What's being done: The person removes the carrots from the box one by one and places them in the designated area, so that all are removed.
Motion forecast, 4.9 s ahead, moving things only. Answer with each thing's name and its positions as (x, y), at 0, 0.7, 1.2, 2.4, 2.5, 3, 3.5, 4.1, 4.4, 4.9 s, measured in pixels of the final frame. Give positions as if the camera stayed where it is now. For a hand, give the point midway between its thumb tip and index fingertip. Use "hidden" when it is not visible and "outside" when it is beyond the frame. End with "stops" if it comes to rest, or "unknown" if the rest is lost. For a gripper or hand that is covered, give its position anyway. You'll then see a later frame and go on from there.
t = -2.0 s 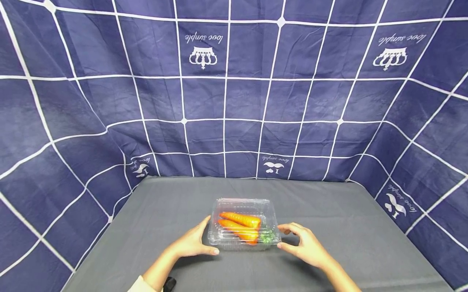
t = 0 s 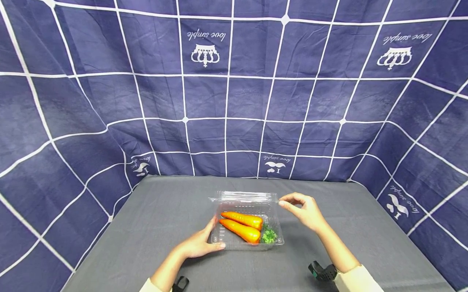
clear plastic clamshell box lid: (246, 203) (245, 186) (245, 181) (243, 190) stops
orange carrot with green leaves: (246, 220) (246, 220) (246, 220) (246, 220) (246, 220) (246, 220) (246, 220) (245, 218) (245, 217) (247, 202)
right hand: (279, 205) (278, 181) (275, 174) (268, 198) (268, 199) (262, 191) (246, 215) (246, 223) (246, 221) (249, 209)

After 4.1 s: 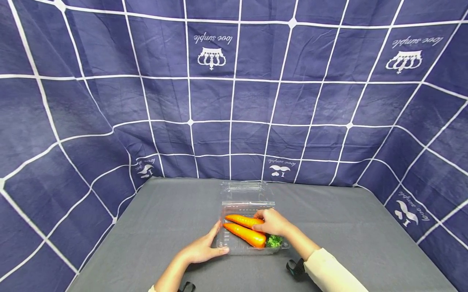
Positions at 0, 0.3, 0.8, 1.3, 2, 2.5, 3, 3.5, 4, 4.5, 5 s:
orange carrot with green leaves: (249, 222) (250, 221) (252, 206) (264, 191) (286, 186) (296, 198) (299, 209) (297, 215) (296, 216) (290, 219) (290, 219)
right hand: (251, 228) (251, 226) (254, 213) (266, 198) (288, 192) (300, 204) (302, 215) (300, 221) (299, 222) (298, 209) (279, 205)

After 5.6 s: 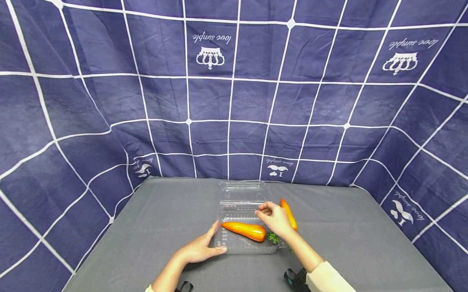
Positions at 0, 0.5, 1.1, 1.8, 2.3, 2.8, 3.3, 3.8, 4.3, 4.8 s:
orange carrot with green leaves: (247, 231) (246, 230) (247, 225) (260, 206) (277, 201) (293, 203) (304, 208) (313, 211) (320, 215) (319, 218)
right hand: (255, 215) (248, 234) (249, 232) (262, 215) (279, 209) (295, 212) (307, 216) (317, 220) (324, 223) (322, 225)

